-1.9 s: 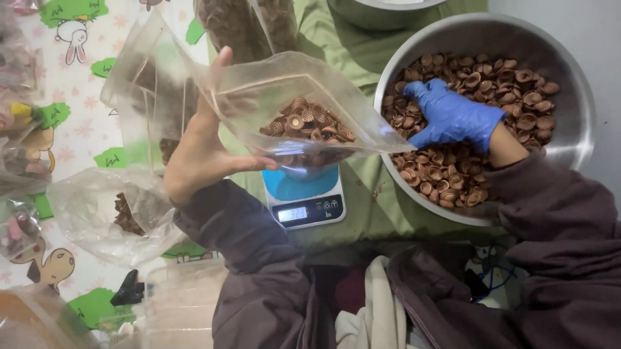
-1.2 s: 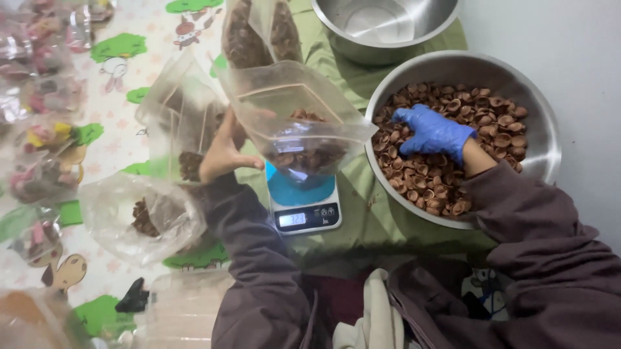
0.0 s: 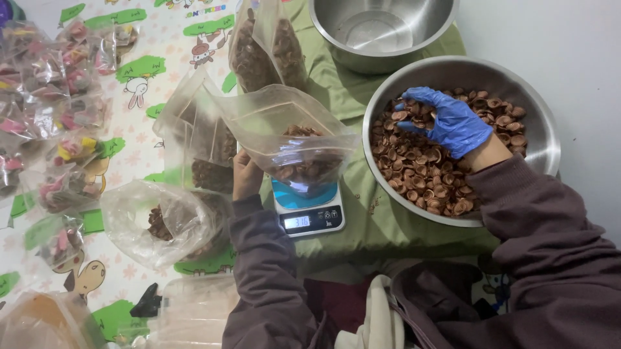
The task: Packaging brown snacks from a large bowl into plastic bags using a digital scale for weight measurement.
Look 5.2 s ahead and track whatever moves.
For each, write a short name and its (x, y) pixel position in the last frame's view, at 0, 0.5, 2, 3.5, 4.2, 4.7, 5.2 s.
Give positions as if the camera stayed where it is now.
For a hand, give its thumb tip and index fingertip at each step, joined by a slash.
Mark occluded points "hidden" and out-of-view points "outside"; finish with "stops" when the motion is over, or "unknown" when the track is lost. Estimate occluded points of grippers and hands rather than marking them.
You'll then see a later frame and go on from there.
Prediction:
handful of brown snacks: (417, 113) (420, 114) (423, 112) (300, 46) (277, 62) hidden hidden
left hand: (263, 153)/(266, 149) (249, 145)/(251, 142) (244, 143)/(246, 146) (234, 145)/(236, 155) stops
right hand: (403, 128)/(399, 90) (403, 116)/(408, 90) (420, 84)/(408, 91) outside/(264, 26) (263, 13)/(265, 47) (281, 37)/(256, 36) (283, 102)/(276, 109)

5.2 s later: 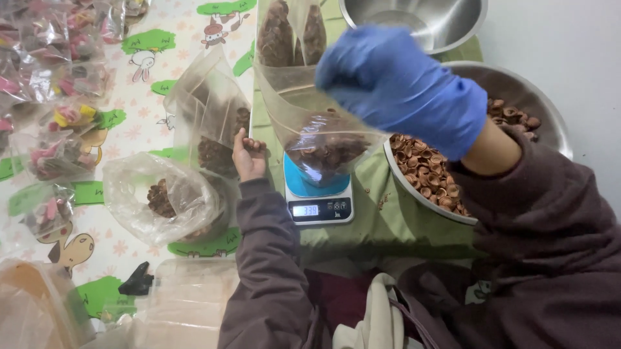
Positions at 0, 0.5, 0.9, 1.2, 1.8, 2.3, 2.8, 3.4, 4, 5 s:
handful of brown snacks: hidden hidden hidden hidden hidden hidden hidden (430, 124) (460, 104) (459, 111)
right hand: (327, 80)/(320, 86) (307, 160)/(339, 113) (404, 96)/(398, 62) (441, 177)/(424, 133) (435, 150)/(435, 128) (413, 159)/(415, 124) (416, 159)/(413, 119) (423, 143)/(422, 120) (464, 91)/(448, 82) (467, 83)/(447, 84)

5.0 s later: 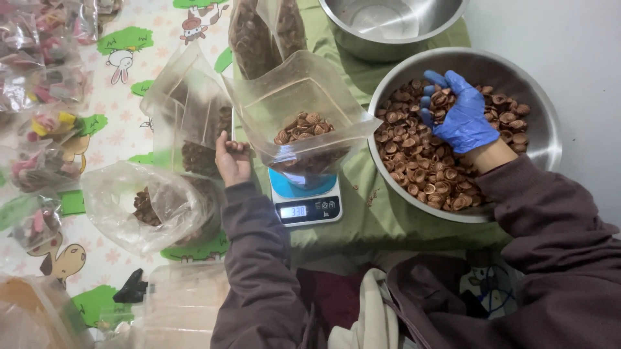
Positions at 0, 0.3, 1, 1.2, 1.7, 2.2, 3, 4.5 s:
handful of brown snacks: (441, 103) (441, 100) (331, 20) (318, 44) (285, 40) hidden hidden hidden
right hand: (448, 73)/(428, 75) (445, 70)/(429, 75) (393, 3)/(391, 37) (364, 1)/(364, 38) (299, 5)/(261, 1) (376, 14)/(388, 42) (399, 159)/(397, 121) (415, 95)/(413, 110)

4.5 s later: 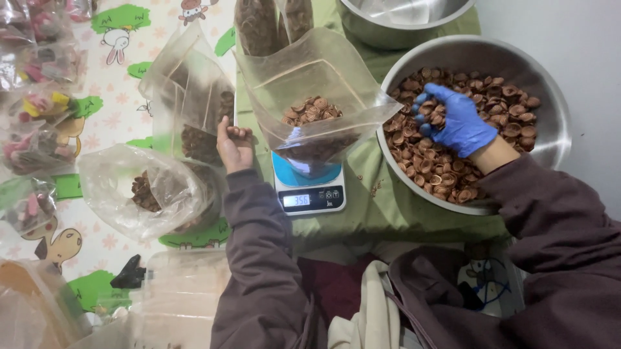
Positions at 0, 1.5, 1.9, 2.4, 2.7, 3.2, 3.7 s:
right hand: (425, 83)/(422, 99) outside/(399, 6) (420, 55)/(413, 71) (426, 131)/(419, 112) (419, 139)/(414, 116) (415, 138)/(413, 120) (408, 152)/(395, 133)

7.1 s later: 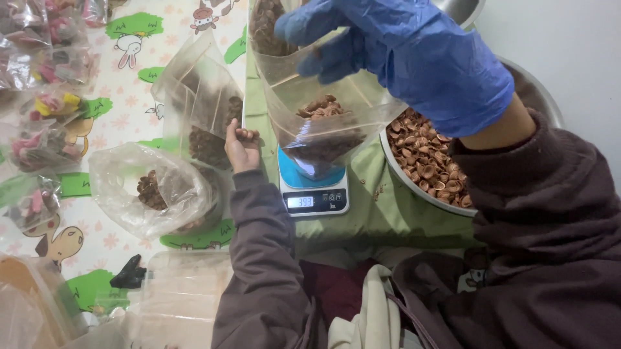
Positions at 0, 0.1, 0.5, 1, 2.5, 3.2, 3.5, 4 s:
handful of brown snacks: hidden hidden hidden hidden (427, 123) (459, 103) stops

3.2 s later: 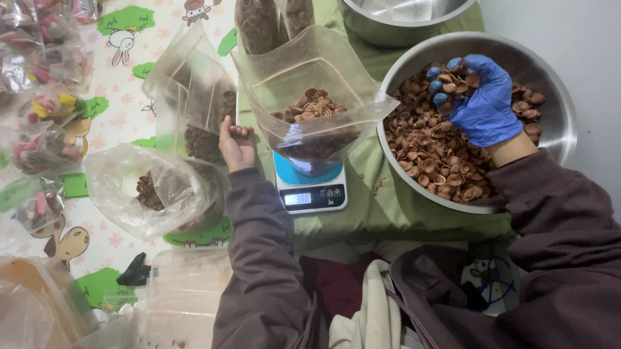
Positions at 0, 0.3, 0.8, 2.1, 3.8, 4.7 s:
left hand: (228, 117)/(230, 128) (228, 117)/(230, 129) (228, 117)/(231, 129) (228, 116)/(230, 127) (229, 114)/(232, 126) (280, 170)/(274, 110)
right hand: (466, 59)/(455, 68) (470, 53)/(454, 68) (465, 57)/(450, 65) (454, 58)/(452, 70) (391, 28)/outside (389, 155)/(383, 105)

